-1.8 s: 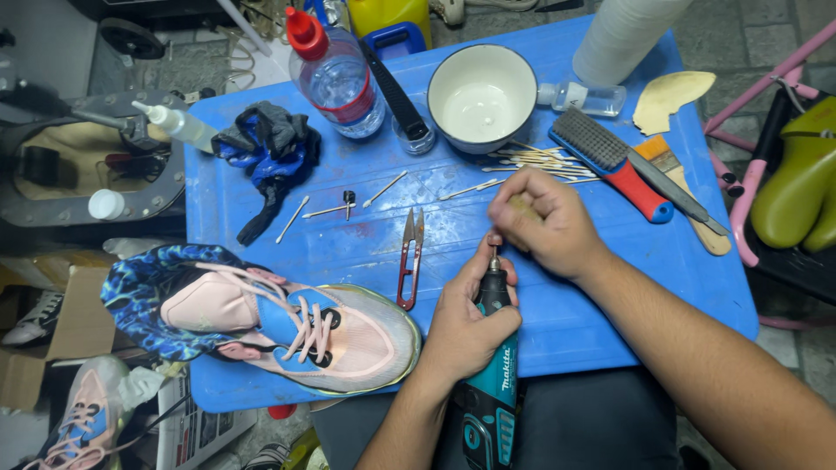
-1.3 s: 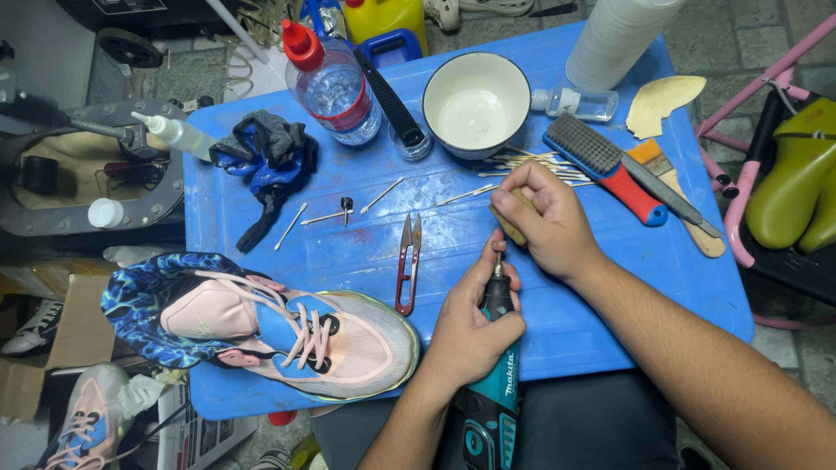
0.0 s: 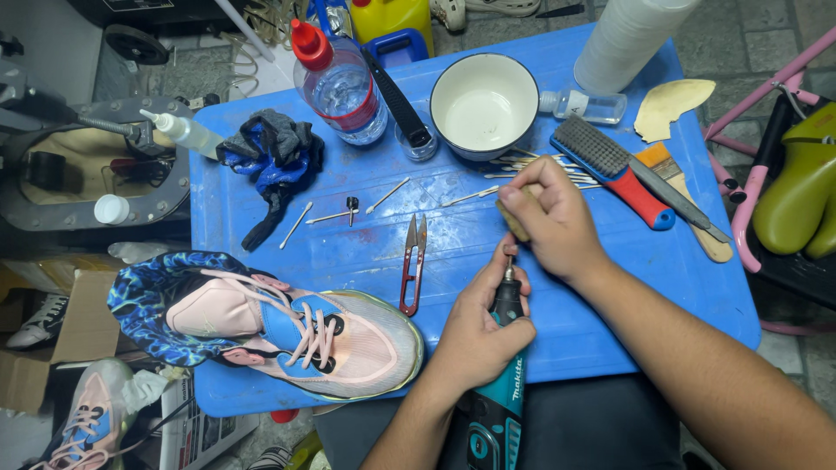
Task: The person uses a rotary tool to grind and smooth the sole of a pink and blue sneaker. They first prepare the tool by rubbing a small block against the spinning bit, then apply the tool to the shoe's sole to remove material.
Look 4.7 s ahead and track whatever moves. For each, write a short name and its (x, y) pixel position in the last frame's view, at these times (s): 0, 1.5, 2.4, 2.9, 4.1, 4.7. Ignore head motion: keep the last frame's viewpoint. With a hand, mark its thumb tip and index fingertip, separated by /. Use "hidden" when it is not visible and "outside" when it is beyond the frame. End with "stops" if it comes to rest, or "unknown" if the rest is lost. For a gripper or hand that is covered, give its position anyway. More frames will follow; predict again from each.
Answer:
small brown block: (519, 214) (524, 210) (520, 214) (512, 203) (496, 241) (500, 247)
left hand: (530, 328)/(517, 240) (534, 330)/(522, 240) (531, 323)/(512, 235) (523, 322)/(503, 232) (519, 318)/(517, 256) (527, 314)/(527, 266)
right hand: (506, 193)/(514, 189) (499, 209)/(512, 198) (494, 214)/(506, 205) (515, 218)/(514, 199) (517, 270)/(501, 236) (514, 280)/(497, 251)

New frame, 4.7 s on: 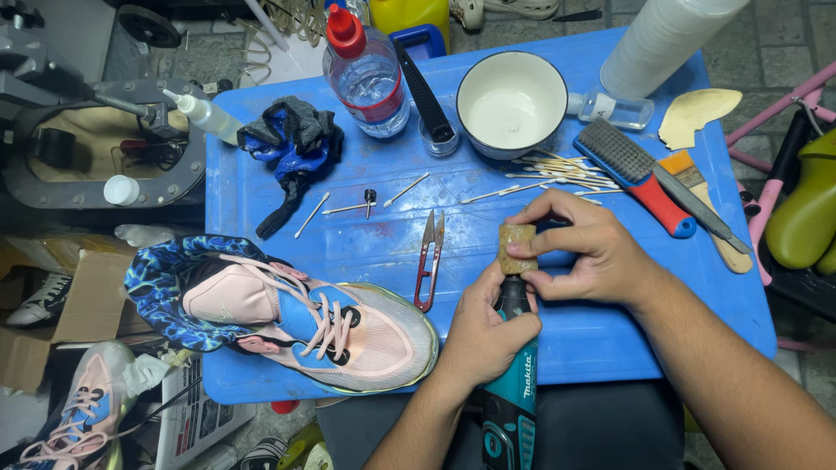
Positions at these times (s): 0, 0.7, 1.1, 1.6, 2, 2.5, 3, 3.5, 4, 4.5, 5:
teal Makita rotary tool: (512, 372) (512, 370) (513, 371) (513, 373) (514, 375) (510, 374) (517, 377) (515, 380) (533, 403) (607, 285) (548, 304)
small brown block: (517, 247) (532, 213) (517, 238) (529, 214) (533, 214) (533, 210) (526, 212) (526, 242) (517, 244) stops
left hand: (539, 316)/(542, 268) (540, 321)/(523, 240) (539, 315)/(540, 271) (539, 324)/(520, 237) (540, 326)/(521, 240) (535, 324)/(514, 233) (551, 320)/(499, 234) (544, 316)/(499, 239) (549, 345)/(503, 280) (539, 454)/(517, 380) (522, 413)/(484, 377)
right hand: (528, 281)/(514, 251) (536, 241)/(529, 210) (525, 267)/(514, 240) (530, 237)/(526, 214) (533, 242)/(531, 219) (541, 243)/(530, 213) (520, 261)/(517, 247) (544, 244)/(523, 235) (534, 435)/(538, 346) (625, 269)/(584, 235) (563, 279)/(525, 255)

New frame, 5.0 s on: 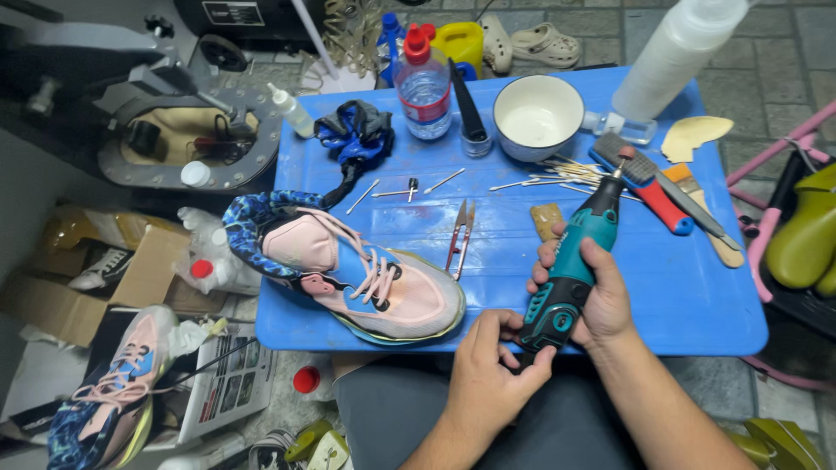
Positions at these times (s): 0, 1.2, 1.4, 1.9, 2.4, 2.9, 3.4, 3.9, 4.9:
teal Makita rotary tool: (576, 264) (602, 310) (611, 309) (625, 309) (616, 322) (604, 311) (511, 313) (510, 304) (595, 331)
pink and blue sneaker: (344, 272) (344, 272) (344, 272) (343, 268) (339, 271) (334, 276) (362, 279) (372, 268) (375, 256)
left hand: (550, 356)/(518, 324) (464, 325)/(482, 316) (479, 342)/(499, 346) (431, 320)/(455, 306) (464, 320)/(464, 300) (462, 351)/(464, 332) (483, 354)/(486, 344) (479, 347)/(483, 334) (476, 340)/(483, 330)
right hand: (590, 242)/(556, 228) (587, 349)/(566, 273) (598, 351)/(576, 274) (609, 351)/(591, 273) (598, 359)/(582, 284) (576, 362)/(572, 296) (503, 359)/(466, 311) (501, 352)/(469, 300) (594, 365)/(558, 291)

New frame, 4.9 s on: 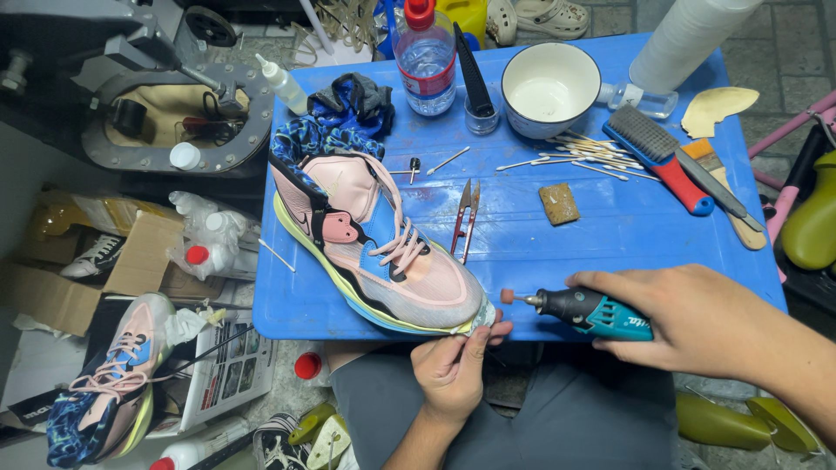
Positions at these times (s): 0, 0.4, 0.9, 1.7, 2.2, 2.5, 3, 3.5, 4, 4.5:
teal Makita rotary tool: (609, 317) (596, 324) (598, 332) (597, 333) (598, 335) (604, 325) (603, 330) (602, 321) (600, 329) (600, 332)
right hand: (607, 352)/(569, 276) (597, 358)/(558, 286) (606, 364)/(563, 291) (608, 362)/(562, 293) (610, 364)/(567, 299) (612, 358)/(569, 288) (614, 359)/(567, 293) (608, 354)/(567, 284) (612, 360)/(565, 290) (607, 371)/(562, 297)

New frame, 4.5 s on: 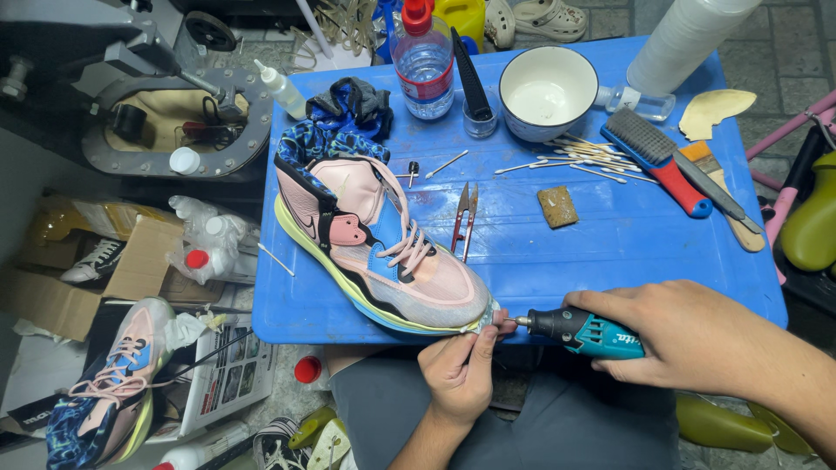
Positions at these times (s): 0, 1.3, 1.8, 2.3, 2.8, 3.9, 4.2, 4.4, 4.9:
teal Makita rotary tool: (600, 334) (626, 317) (599, 312) (589, 313) (587, 319) (585, 324) (589, 316) (587, 314) (588, 308)
pink and blue sneaker: (379, 242) (364, 258) (371, 248) stops
right hand: (607, 373)/(562, 298) (629, 349)/(593, 273) (617, 344)/(566, 275) (608, 344)/(554, 277) (609, 353)/(553, 282) (604, 355)/(550, 286) (607, 346)/(557, 279) (605, 345)/(554, 278) (617, 341)/(556, 274)

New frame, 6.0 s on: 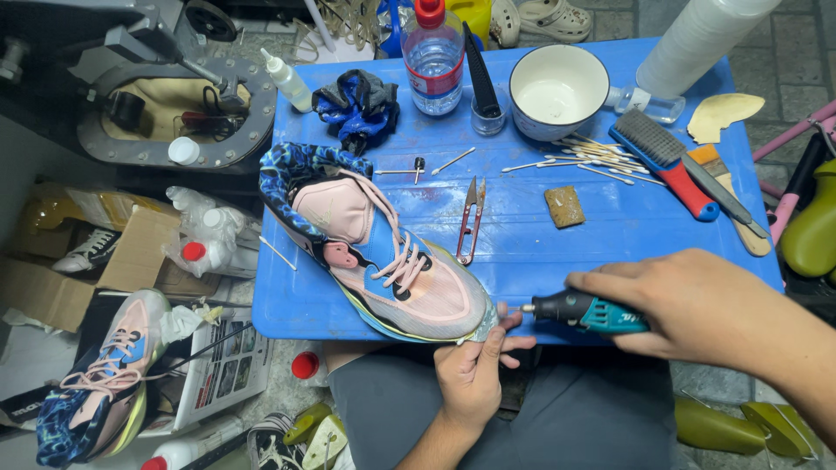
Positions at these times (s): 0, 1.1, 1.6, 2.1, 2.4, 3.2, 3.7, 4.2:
teal Makita rotary tool: (602, 313) (596, 320) (596, 314) (597, 319) (624, 303) (669, 308) (675, 302) (643, 266)
left hand: (498, 328)/(506, 307) (497, 328)/(507, 311) (499, 327)/(506, 307) (499, 327)/(509, 310) (514, 336)/(535, 333) (474, 319)/(482, 295) (456, 316)/(456, 235) (635, 393)/(605, 317)
right hand: (627, 347)/(569, 276) (619, 355)/(560, 285) (620, 348)/(564, 277) (617, 352)/(563, 280) (621, 340)/(593, 266) (640, 346)/(625, 279) (646, 341)/(636, 280) (649, 261)/(614, 221)

